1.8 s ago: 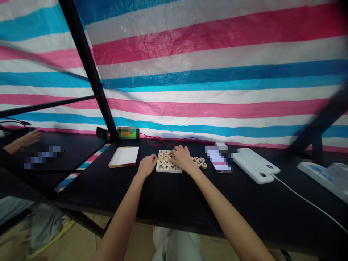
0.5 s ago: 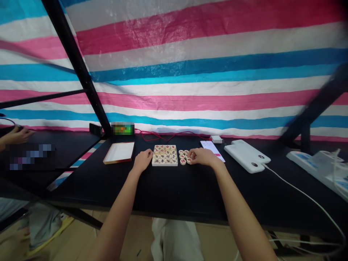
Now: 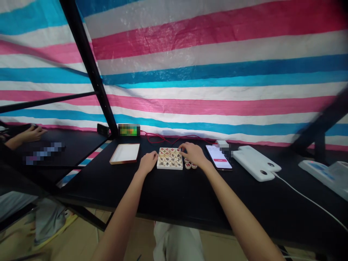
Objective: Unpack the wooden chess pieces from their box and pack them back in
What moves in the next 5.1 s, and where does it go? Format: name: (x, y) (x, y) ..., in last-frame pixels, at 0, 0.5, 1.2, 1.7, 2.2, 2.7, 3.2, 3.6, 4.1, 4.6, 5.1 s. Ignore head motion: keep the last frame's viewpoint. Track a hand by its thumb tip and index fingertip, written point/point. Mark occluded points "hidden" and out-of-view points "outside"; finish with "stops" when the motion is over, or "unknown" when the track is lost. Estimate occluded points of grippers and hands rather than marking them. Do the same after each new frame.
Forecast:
round wooden chess piece, red character: hidden (178, 150) (202, 165) stops
round wooden chess piece, red character: hidden hidden hidden hidden (174, 152) (208, 164) (207, 167) stops
round wooden chess piece, red character: hidden hidden hidden hidden hidden hidden hidden hidden (169, 152) (188, 165) (188, 170)
right hand: (182, 152)/(181, 150) (180, 151)/(182, 148) (203, 168)/(199, 163) (174, 152)/(173, 149) (173, 153)/(175, 150) (208, 166)/(209, 163) (209, 169)/(208, 165) (183, 155)/(183, 153) (168, 155)/(169, 153) (192, 168)/(189, 164) (189, 170)/(185, 166)

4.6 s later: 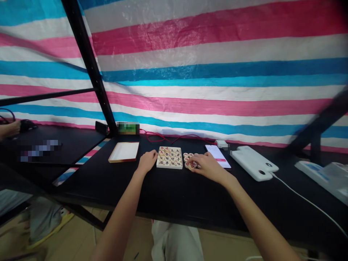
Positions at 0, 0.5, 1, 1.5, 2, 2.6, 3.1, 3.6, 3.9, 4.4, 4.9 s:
round wooden chess piece, red character: hidden hidden (163, 151) (191, 160) (196, 170) stops
round wooden chess piece, red character: hidden hidden hidden hidden hidden (168, 148) (187, 154) (202, 170) stops
round wooden chess piece, red character: hidden hidden hidden hidden hidden hidden hidden hidden hidden (163, 149) (207, 167)
right hand: (192, 168)/(189, 164) (189, 169)/(185, 166) (161, 154)/(163, 151) (190, 163)/(191, 159) (197, 172)/(196, 166) (167, 150)/(167, 147) (187, 157)/(188, 154) (203, 172)/(202, 168) (188, 160)/(186, 155) (162, 149)/(164, 147) (206, 168)/(205, 165)

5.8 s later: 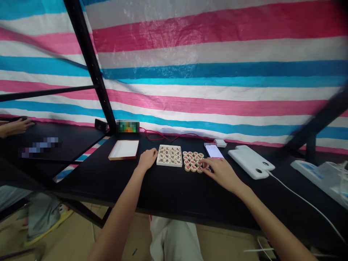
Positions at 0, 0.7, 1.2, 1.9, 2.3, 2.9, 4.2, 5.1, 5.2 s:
round wooden chess piece, black character: (179, 162) (177, 160) (178, 160) (178, 159) (178, 160) (188, 174) (188, 176) (187, 173) (187, 173)
right hand: (202, 168)/(199, 163) (181, 161)/(178, 160) (181, 162)/(176, 159) (183, 162)/(178, 160) (177, 163)/(177, 161) (188, 172)/(190, 173) (192, 174)/(197, 176) (189, 175)/(189, 170) (189, 175)/(189, 170)

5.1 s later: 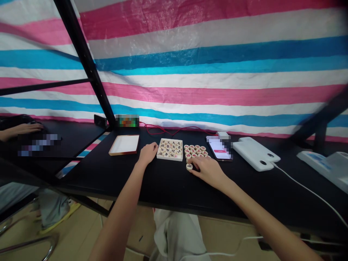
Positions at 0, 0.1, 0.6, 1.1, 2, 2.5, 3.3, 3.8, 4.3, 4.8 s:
round wooden chess piece, black character: hidden (174, 155) (173, 154) (173, 152) (197, 167) stops
round wooden chess piece, black character: hidden hidden hidden hidden hidden hidden (169, 152) (187, 153) (203, 168) (202, 168)
right hand: (191, 169)/(191, 164) (191, 169)/(191, 164) (180, 153)/(175, 151) (177, 155)/(171, 154) (198, 170)/(197, 164) (184, 154)/(183, 152) (172, 156)/(168, 152) (189, 157)/(187, 151) (207, 171)/(203, 165) (179, 153)/(178, 149)

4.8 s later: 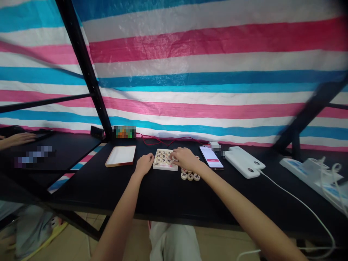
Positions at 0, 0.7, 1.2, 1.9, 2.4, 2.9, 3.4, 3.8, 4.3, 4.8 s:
round wooden chess piece, black character: hidden (172, 159) (198, 166) (204, 178) (203, 178) (203, 178) (203, 178) (203, 178) hidden hidden
round wooden chess piece, black character: hidden hidden hidden hidden (176, 158) (176, 157) (177, 157) (179, 160) (184, 181) (184, 181)
right hand: (175, 163)/(173, 159) (172, 166)/(171, 161) (198, 170)/(196, 164) (207, 181)/(203, 175) (183, 164)/(182, 161) (178, 161)/(176, 158) (177, 164)/(177, 159) (180, 166)/(177, 160) (186, 185)/(181, 180) (176, 168)/(172, 164)

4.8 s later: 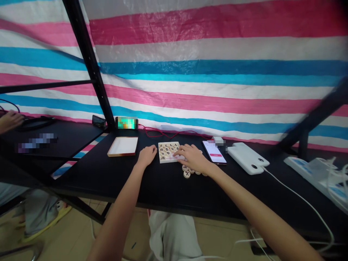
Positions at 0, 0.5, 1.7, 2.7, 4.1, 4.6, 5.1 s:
round wooden chess piece, black character: hidden (171, 151) (193, 171) (193, 176) stops
round wooden chess piece, black character: hidden hidden hidden hidden (207, 176) (201, 177) (200, 177)
right hand: (178, 161)/(175, 157) (173, 156)/(171, 152) (194, 173)/(191, 166) (197, 179)/(189, 172) (210, 178)/(207, 173) (204, 180)/(202, 175) (175, 158)/(172, 155)

